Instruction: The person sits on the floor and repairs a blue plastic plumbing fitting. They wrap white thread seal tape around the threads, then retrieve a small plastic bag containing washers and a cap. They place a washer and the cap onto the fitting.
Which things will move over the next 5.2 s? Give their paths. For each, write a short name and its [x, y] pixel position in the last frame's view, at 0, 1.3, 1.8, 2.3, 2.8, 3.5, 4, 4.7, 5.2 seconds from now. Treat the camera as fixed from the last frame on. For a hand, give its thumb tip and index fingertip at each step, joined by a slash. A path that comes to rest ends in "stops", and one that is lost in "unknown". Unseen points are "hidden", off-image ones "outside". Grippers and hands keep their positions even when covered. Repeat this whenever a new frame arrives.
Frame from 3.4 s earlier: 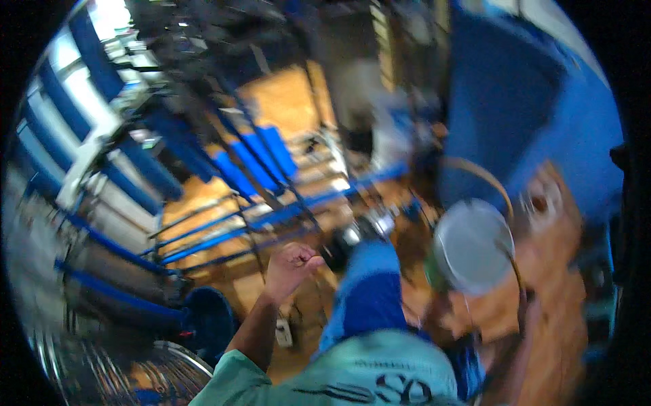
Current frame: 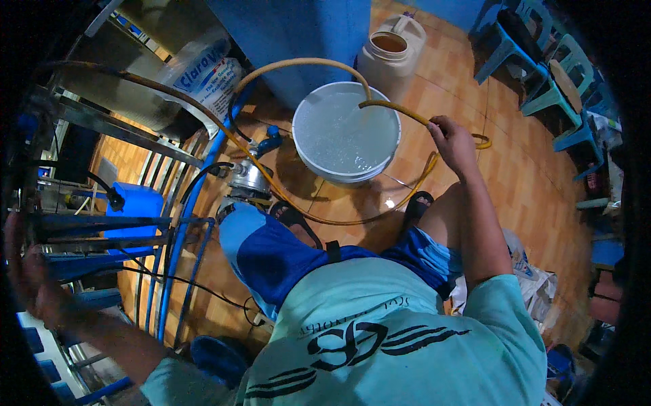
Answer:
dark yellow hose: [392, 210] [397, 199] [401, 198] [403, 197] [405, 200] [406, 205] [406, 202] stops
left hand: [60, 209]/[43, 179] [291, 169]/[285, 163] [294, 173]/[287, 165] [297, 173]/[288, 164] [296, 184]/[289, 167] [302, 177]/[295, 153] unknown
right hand: [430, 125]/[435, 123] [463, 89]/[465, 88] [463, 87]/[467, 85] [464, 83]/[468, 82] [445, 126]/[450, 126] [450, 130]/[455, 133] [452, 126]/[456, 130] stops

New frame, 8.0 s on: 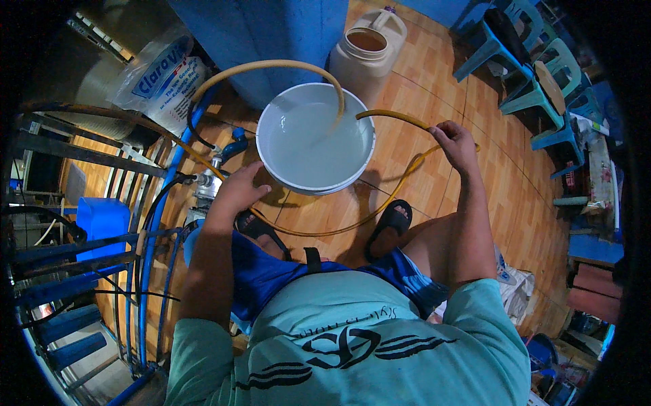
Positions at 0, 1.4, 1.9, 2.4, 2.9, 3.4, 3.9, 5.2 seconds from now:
dark yellow hose: [380, 209] [381, 210] [382, 210] [381, 209] [381, 210] [380, 210] [371, 216] [377, 166]
right hand: [432, 130]/[437, 132] [432, 129]/[436, 132] [432, 129]/[436, 132] [432, 129]/[437, 131] [433, 128]/[438, 129] [443, 122]/[447, 121] [425, 131]/[432, 133] [387, 38]/[389, 37]

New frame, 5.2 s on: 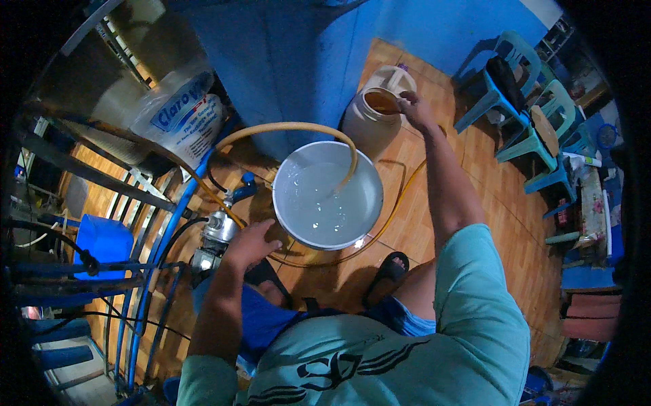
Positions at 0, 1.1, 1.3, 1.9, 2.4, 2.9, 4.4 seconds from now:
dark yellow hose: [384, 227] [404, 269] stops
blue plastic pipe fitting: [242, 190] [242, 190] [242, 190] [242, 190] [242, 190] [254, 192] [329, 308]
left hand: [281, 243]/[272, 220] [306, 262]/[304, 230] [306, 260]/[304, 230] [299, 254]/[295, 235] [256, 192]/[256, 204] [247, 191]/[250, 197] [314, 297]/[319, 270]
right hand: [400, 99]/[402, 97] [417, 222]/[417, 221] [422, 208]/[424, 213] [421, 224]/[422, 226] [408, 256]/[411, 251] [413, 264]/[415, 260] [343, 299]/[344, 276]

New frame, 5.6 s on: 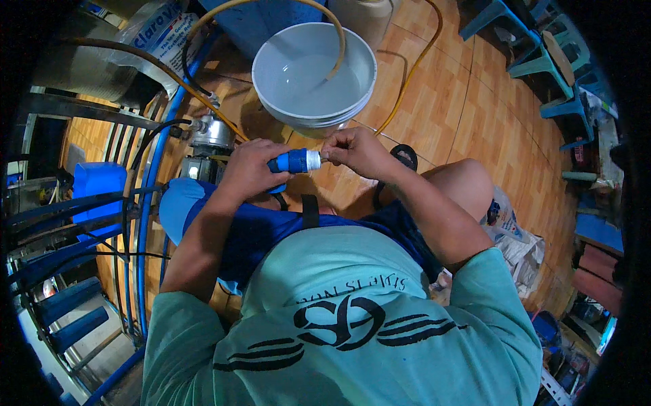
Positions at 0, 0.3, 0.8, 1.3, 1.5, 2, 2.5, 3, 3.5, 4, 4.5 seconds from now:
blue plastic pipe fitting: [285, 164] [283, 163] [280, 165] [283, 163] [286, 163] [280, 162] [283, 162] [290, 168] [288, 167] [315, 170] [411, 187]
white thread seal tape: [314, 159] [312, 156] [309, 154] [310, 147] [313, 143] [306, 131] [308, 133] [325, 137] [348, 150] [443, 145] [434, 187]
left hand: [286, 176]/[287, 150] [286, 175]/[285, 149] [289, 176]/[281, 155] [294, 172]/[286, 157] [297, 171]/[287, 158] [288, 156]/[293, 155] [288, 157]/[294, 152] [294, 176]/[296, 163] [294, 181]/[298, 166] [312, 183]/[317, 166] [378, 194]/[384, 171]
right hand: [324, 156]/[324, 154] [324, 155]/[326, 153] [320, 154]/[324, 155] [315, 159]/[322, 152] [318, 152]/[323, 145] [319, 138]/[312, 128] [323, 141]/[322, 132] [339, 123]/[335, 125] [391, 125]/[388, 129] [542, 145]/[537, 148] [446, 192]/[435, 192]

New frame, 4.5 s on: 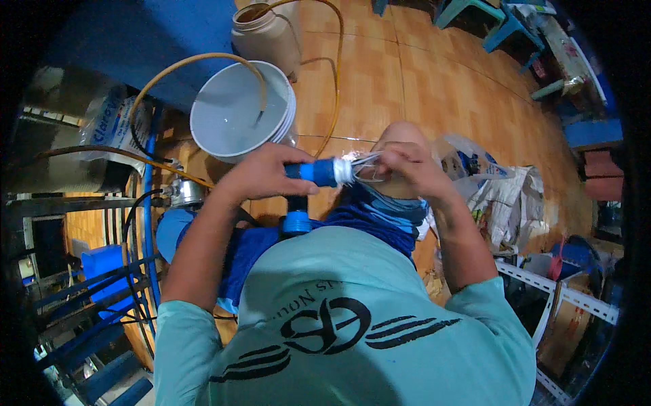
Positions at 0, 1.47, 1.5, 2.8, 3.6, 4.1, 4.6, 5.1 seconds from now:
blue plastic pipe fitting: [303, 176] [364, 173] [364, 176] [347, 154] [346, 161] [346, 166] [344, 172] [343, 163]
white thread seal tape: [364, 164] [428, 156] [426, 157] [410, 135] [398, 164] [407, 147] [379, 163] [399, 155]
left hand: [312, 193]/[314, 171] [376, 191]/[382, 162] [376, 194]/[383, 164] [363, 164]/[363, 137] [359, 178]/[365, 149] [358, 186]/[366, 154] [356, 191]/[366, 159] [355, 177]/[361, 147]
right hand: [376, 164]/[370, 169] [451, 139]/[438, 152] [451, 137]/[439, 151] [412, 142]/[420, 137] [417, 145]/[417, 128] [405, 140]/[399, 133] [389, 171]/[386, 162] [405, 154]/[405, 153]

